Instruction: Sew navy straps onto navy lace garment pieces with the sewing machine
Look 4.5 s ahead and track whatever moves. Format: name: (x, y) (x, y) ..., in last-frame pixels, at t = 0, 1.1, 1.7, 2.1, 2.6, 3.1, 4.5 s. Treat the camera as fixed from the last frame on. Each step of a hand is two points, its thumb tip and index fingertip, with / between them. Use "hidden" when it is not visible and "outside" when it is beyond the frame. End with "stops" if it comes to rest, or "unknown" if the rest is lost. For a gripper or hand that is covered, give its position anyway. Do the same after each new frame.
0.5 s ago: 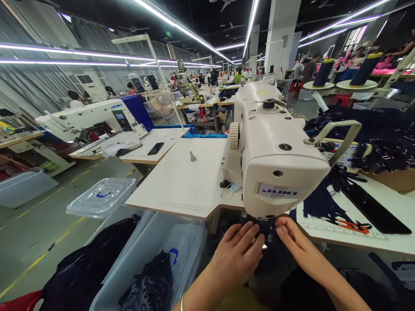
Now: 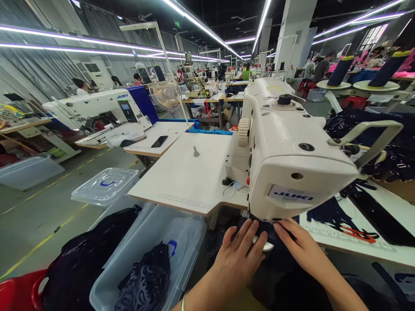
navy lace garment piece: (272, 255) (273, 253) (270, 253) (276, 255) (261, 254) (275, 267) (274, 256)
left hand: (262, 253)/(266, 236) (262, 251)/(265, 233) (261, 250)/(261, 231) (268, 252)/(264, 232) (208, 221)/(215, 213) (258, 256)/(270, 242) (253, 248)/(265, 232)
right hand: (274, 226)/(268, 224) (272, 223)/(270, 229) (278, 230)/(276, 225) (291, 254)/(288, 249) (270, 232)/(269, 239) (275, 221)/(275, 225) (338, 208)/(333, 206)

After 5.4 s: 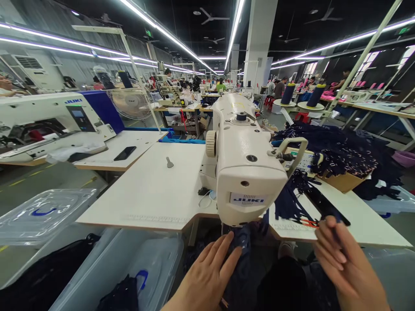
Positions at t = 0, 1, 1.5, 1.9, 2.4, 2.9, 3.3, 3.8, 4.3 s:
navy lace garment piece: (239, 263) (242, 263) (247, 263) (250, 261) (254, 256) (255, 257) (255, 254) (252, 253) (254, 256)
navy strap: (331, 216) (248, 227) (250, 229) (250, 229) hidden hidden hidden hidden hidden
left hand: (228, 283)/(238, 249) (240, 269)/(249, 252) (239, 266)/(248, 248) (242, 262)/(249, 247) (247, 258)/(245, 236) (249, 254)/(245, 235) (250, 254)/(245, 235) (248, 258)/(241, 235) (250, 261)/(245, 237)
right hand: (331, 222)/(328, 225) (244, 226)/(246, 228) (244, 225)/(247, 232) (248, 221)/(246, 224) (239, 214)/(238, 207) (237, 210)/(237, 208) (237, 215)/(237, 215) (241, 216)/(238, 220) (243, 215)/(238, 213)

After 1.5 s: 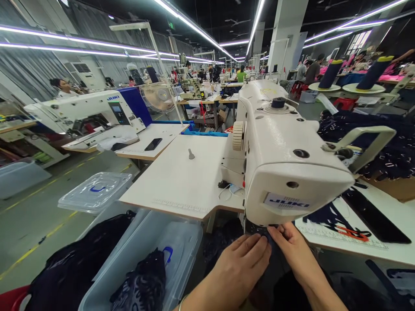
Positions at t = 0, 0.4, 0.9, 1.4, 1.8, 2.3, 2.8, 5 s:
navy lace garment piece: (272, 263) (276, 261) (279, 257) (281, 259) (281, 256) (277, 254) (280, 257) (238, 253)
left hand: (264, 265)/(274, 248) (267, 262)/(275, 247) (272, 257)/(270, 235) (274, 255)/(269, 234) (276, 254)/(270, 234) (274, 258)/(266, 234) (275, 261)/(270, 236) unknown
right hand: (269, 223)/(272, 231) (274, 220)/(270, 222) (263, 211)/(261, 203) (261, 207)/(261, 204) (261, 212)/(260, 211) (265, 213)/(261, 216) (266, 213)/(260, 209) (283, 209)/(275, 208)

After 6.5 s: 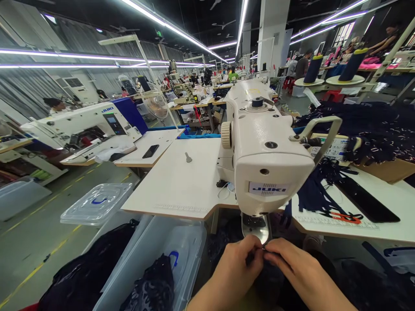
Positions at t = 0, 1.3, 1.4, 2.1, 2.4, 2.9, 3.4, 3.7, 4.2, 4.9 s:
navy lace garment piece: (267, 283) (271, 287) (273, 289) (272, 290) (273, 290) (272, 289) (263, 259) (266, 255) (270, 250) (272, 248)
navy strap: (265, 249) (272, 255) (273, 256) (292, 255) (294, 258) (282, 245) (267, 226) (265, 221) hidden hidden
left hand: (256, 253)/(263, 257) (270, 274)/(266, 270) (272, 271)/(261, 264) (270, 263)/(270, 268) (271, 264)/(272, 266) (270, 263)/(264, 263) (254, 251)/(256, 242) (256, 252)/(265, 243) (260, 246)/(263, 235) (262, 243)/(261, 226)
right hand: (268, 258)/(264, 258) (273, 260)/(266, 251) (274, 256)/(274, 256) (277, 260)/(279, 265) (279, 264)/(279, 269) (273, 254)/(272, 254) (261, 228)/(263, 224) (261, 223)/(263, 216) (265, 212)/(265, 219) (260, 205)/(257, 199)

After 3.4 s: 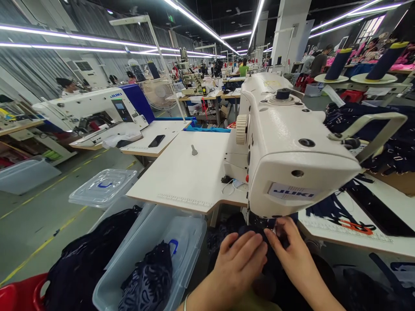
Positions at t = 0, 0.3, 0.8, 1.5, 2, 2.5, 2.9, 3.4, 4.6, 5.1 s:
navy lace garment piece: (269, 261) (272, 256) (276, 252) (278, 250) (280, 250) (279, 248) (279, 248) (269, 238) (273, 273) (270, 271)
left hand: (260, 252)/(264, 243) (262, 252)/(272, 245) (266, 247)/(270, 236) (268, 244)/(268, 227) (268, 244)/(269, 227) (268, 245)/(269, 227) (268, 244)/(268, 226) (270, 241)/(266, 224) (227, 255)/(238, 242) (260, 269)/(261, 273)
right hand: (268, 228)/(270, 224) (269, 223)/(270, 216) (273, 213)/(272, 220) (268, 205)/(264, 199) (268, 206)/(265, 202) (269, 207)/(265, 207) (267, 207)/(263, 206) (280, 209)/(274, 212) (296, 250)/(300, 268) (273, 243)/(274, 253)

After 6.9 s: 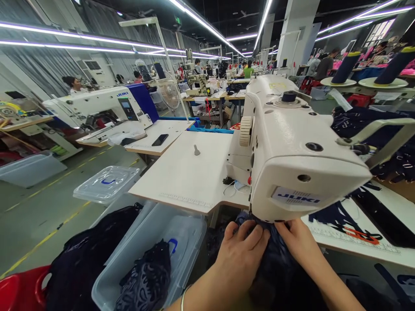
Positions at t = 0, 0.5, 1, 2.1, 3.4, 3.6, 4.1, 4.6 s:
navy lace garment piece: (274, 259) (276, 259) (277, 258) (274, 259) (277, 258) (278, 257) (277, 259) (273, 247)
right hand: (274, 217)/(277, 225) (274, 215)/(271, 221) (274, 216)/(270, 217) (275, 220)/(274, 222) (275, 219)/(273, 215) (275, 219)/(274, 217) (275, 219)/(273, 216) (281, 212)/(276, 211)

